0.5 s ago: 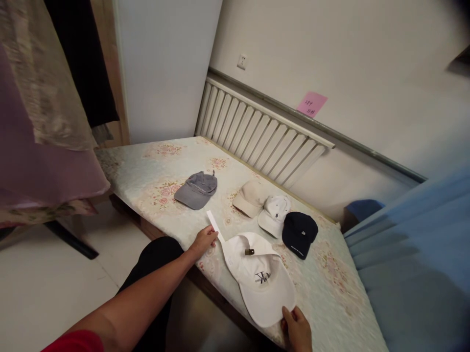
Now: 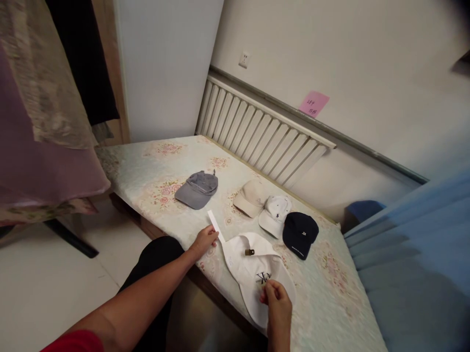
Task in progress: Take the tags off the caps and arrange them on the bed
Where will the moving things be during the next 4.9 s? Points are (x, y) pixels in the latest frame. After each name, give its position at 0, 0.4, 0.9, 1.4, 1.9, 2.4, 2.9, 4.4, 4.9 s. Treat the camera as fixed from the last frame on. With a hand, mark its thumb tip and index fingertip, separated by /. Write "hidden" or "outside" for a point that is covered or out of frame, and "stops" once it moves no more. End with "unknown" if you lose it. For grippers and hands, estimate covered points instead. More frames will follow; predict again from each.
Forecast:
left hand: (219, 233)/(217, 234) (219, 233)/(218, 234) (219, 233)/(217, 234) (218, 234)/(216, 235) (217, 234)/(216, 236) (218, 234)/(216, 236) (217, 233)/(216, 235) (233, 253)/(230, 257) (231, 253)/(230, 255)
right hand: (267, 282)/(267, 282) (251, 250)/(249, 255) (248, 248)/(246, 253) (245, 250)/(244, 257) (242, 251)/(241, 258) (240, 251)/(239, 260) (241, 252)/(241, 263) (237, 255)/(240, 261) (239, 257)/(244, 265)

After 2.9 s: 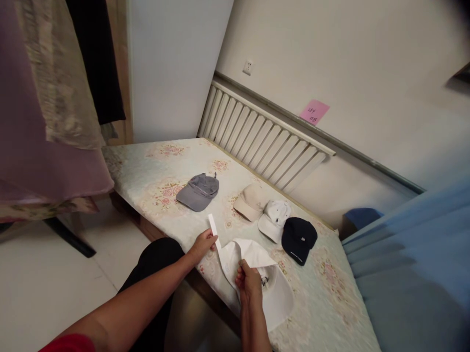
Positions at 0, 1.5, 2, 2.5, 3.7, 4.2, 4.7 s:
left hand: (218, 236)/(217, 238) (234, 257)/(231, 260) (232, 257)/(230, 259) (229, 259)/(229, 259) (228, 264)/(228, 264) (231, 264)/(230, 265) (236, 263)/(236, 264)

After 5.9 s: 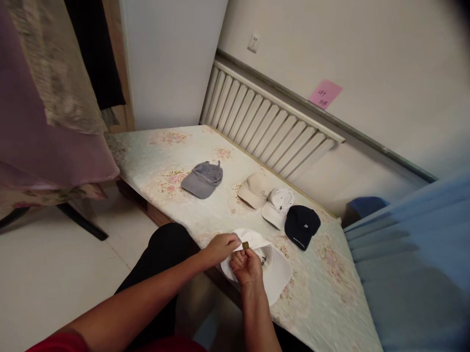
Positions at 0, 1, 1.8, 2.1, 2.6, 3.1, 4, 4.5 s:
left hand: (237, 243)/(235, 249) (233, 249)/(228, 247) (242, 265)/(248, 259) (244, 264)/(251, 255) (244, 263)/(252, 255) (234, 262)/(239, 244) (249, 252)/(252, 255) (251, 249)/(252, 251)
right hand: (242, 244)/(246, 256) (251, 243)/(255, 255) (258, 244)/(264, 256) (259, 246)/(264, 257) (257, 247)/(262, 257) (257, 247)/(262, 257) (255, 248)/(261, 257) (254, 248)/(258, 257)

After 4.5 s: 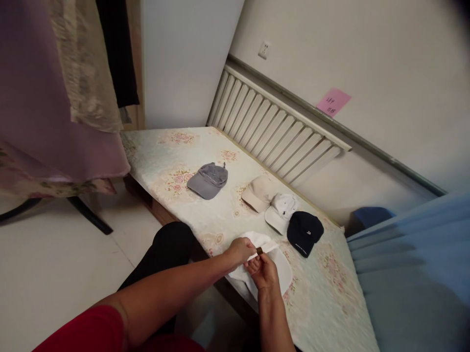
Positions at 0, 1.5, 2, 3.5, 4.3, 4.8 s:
left hand: (254, 252)/(255, 254) (255, 255)/(252, 254) (240, 259)/(241, 243) (240, 238)/(240, 235) (237, 242)/(236, 242) (242, 249)/(243, 248)
right hand: (257, 251)/(260, 260) (259, 247)/(255, 261) (262, 249)/(259, 260) (286, 251)/(281, 264) (288, 256)/(280, 267) (287, 258)/(278, 266)

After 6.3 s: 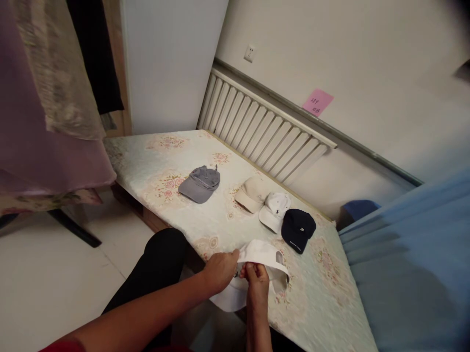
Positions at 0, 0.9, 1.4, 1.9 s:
left hand: (234, 263)/(236, 259) (236, 268)/(241, 255) (233, 267)/(241, 249) (230, 265)/(237, 248)
right hand: (248, 262)/(246, 265) (240, 260)/(243, 250) (237, 260)/(238, 251) (236, 262)/(234, 257)

